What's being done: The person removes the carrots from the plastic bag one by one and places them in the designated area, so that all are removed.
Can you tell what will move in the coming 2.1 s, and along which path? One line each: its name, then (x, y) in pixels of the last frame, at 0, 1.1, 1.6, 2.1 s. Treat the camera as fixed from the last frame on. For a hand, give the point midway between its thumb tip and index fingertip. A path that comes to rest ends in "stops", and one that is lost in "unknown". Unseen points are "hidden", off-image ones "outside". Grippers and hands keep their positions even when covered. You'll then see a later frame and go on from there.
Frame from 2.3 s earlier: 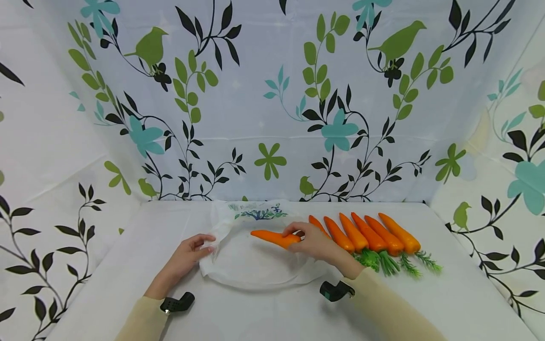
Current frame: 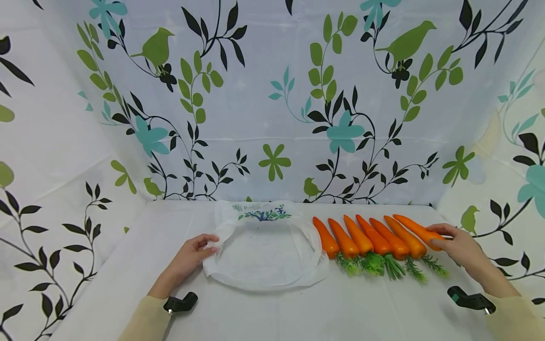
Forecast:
orange carrot with green leaves: (419, 231) (420, 240) stops

